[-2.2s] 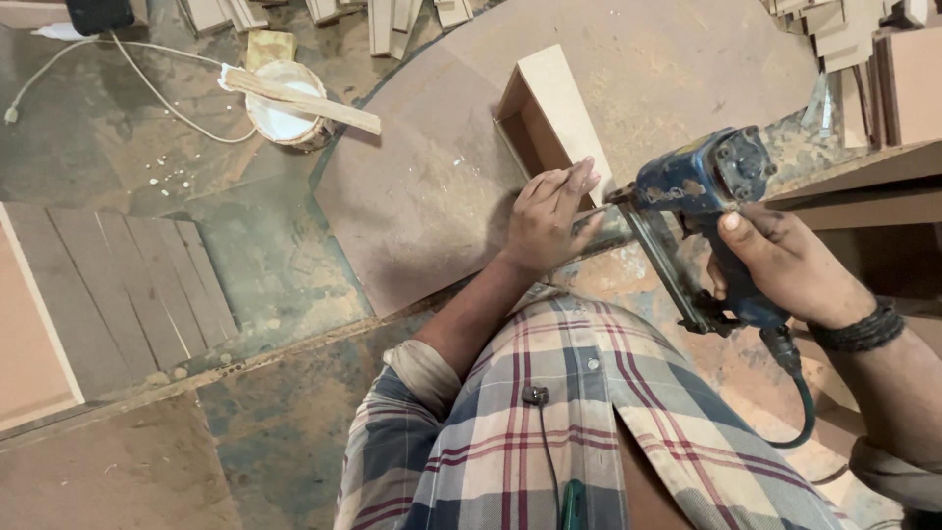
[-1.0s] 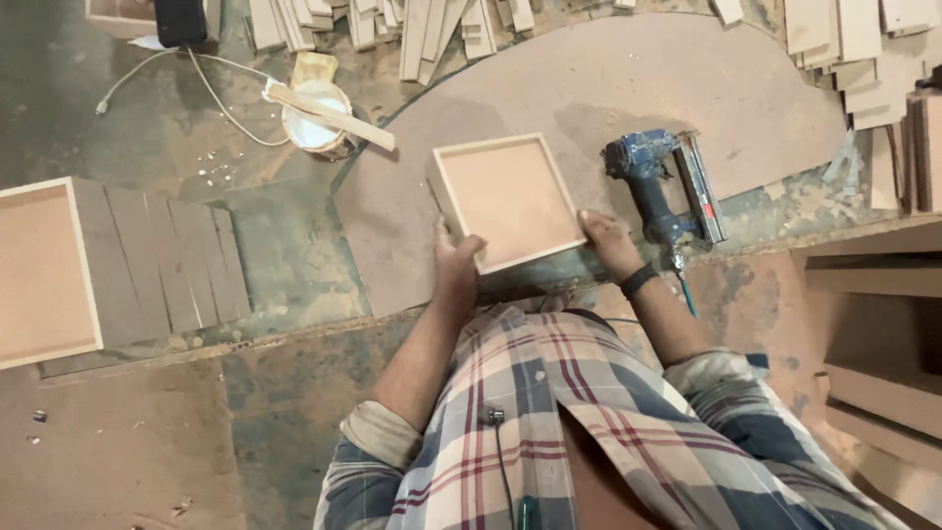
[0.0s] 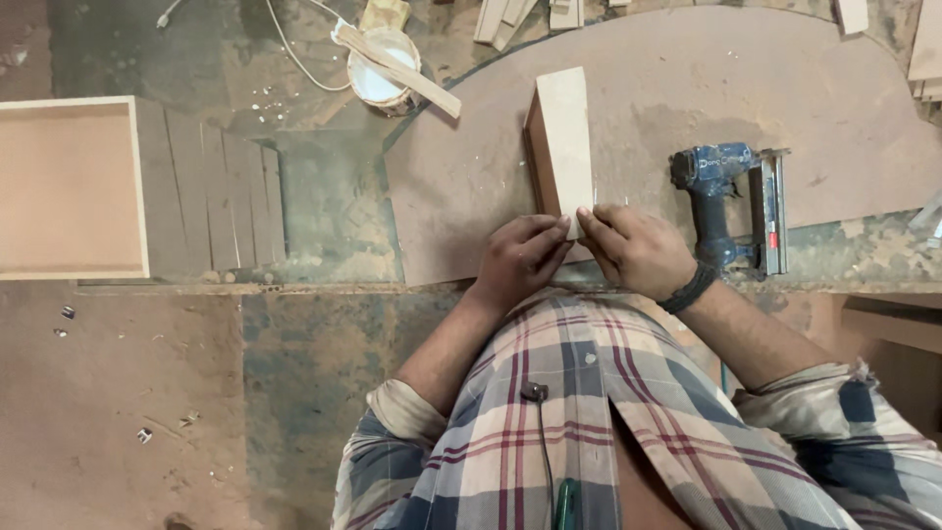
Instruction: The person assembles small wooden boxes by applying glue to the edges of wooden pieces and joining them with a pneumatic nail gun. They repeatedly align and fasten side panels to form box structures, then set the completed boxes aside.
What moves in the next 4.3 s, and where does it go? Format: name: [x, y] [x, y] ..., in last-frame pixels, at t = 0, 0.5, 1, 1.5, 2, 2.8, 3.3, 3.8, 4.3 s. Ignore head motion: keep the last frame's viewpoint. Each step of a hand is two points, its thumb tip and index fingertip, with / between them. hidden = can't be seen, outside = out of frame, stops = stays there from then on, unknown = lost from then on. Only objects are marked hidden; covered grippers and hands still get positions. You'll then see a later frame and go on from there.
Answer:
small wooden box: [561, 155] [559, 156] [551, 154] [555, 142] [566, 141] [589, 149] [589, 146] [550, 149] [566, 171]
blue pneumatic nail gun: [727, 203] [727, 203] [727, 203] [726, 191] [693, 245] [709, 265] [718, 267] [735, 216] [709, 167]
left hand: [567, 242]/[565, 226] [567, 246]/[569, 224] [566, 244]/[568, 240] [563, 231]/[568, 227] [573, 229]/[575, 225] [597, 235]/[598, 211] [600, 234]/[601, 209] [551, 230]/[527, 185] [487, 226]/[482, 179]
right hand: [591, 242]/[579, 212] [596, 243]/[578, 215] [592, 259]/[572, 214] [681, 210]/[752, 161] [694, 233]/[693, 245] [725, 271]/[712, 311] [734, 271]/[720, 307] [738, 209]/[750, 216] [615, 166]/[608, 177]

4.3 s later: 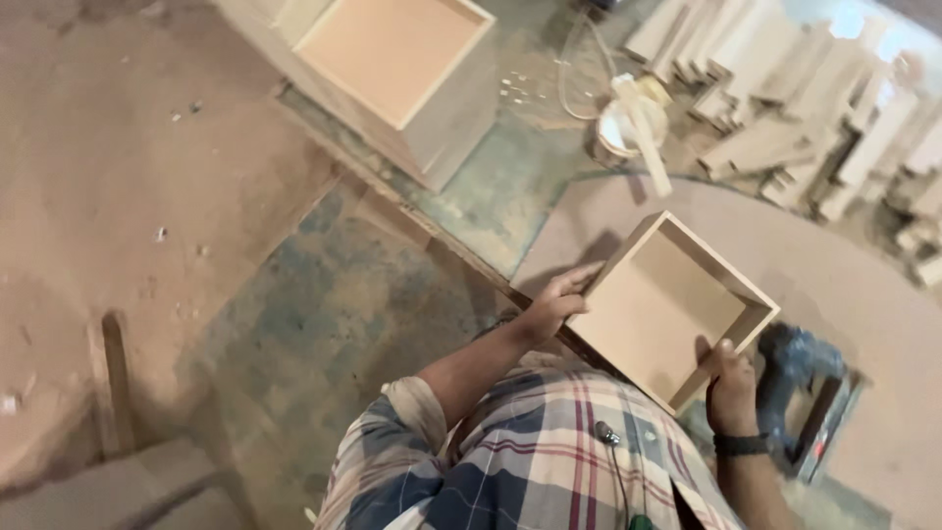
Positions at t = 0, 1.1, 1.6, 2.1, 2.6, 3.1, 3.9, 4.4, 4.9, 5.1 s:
small wooden box: [671, 311] [440, 53] [434, 56] [343, 54] hidden hidden hidden hidden hidden hidden
grooved wooden side panel: hidden hidden hidden hidden hidden hidden [683, 339] [650, 322] stops
left hand: [587, 301]/[609, 263] [339, 79]/[296, 58] [332, 72]/[295, 55] [361, 204]/[362, 199] [625, 313]/[631, 310] [663, 388]/[668, 382] [694, 326]/[705, 314] [661, 311]/[647, 293] [663, 355]/[662, 302] [635, 353]/[621, 309]
right hand: [719, 339]/[703, 343] [492, 55]/outside [477, 43]/outside [556, 183]/[559, 164] [875, 528]/outside outside [839, 348]/[842, 340] [932, 259]/outside [921, 301]/outside [925, 277]/outside

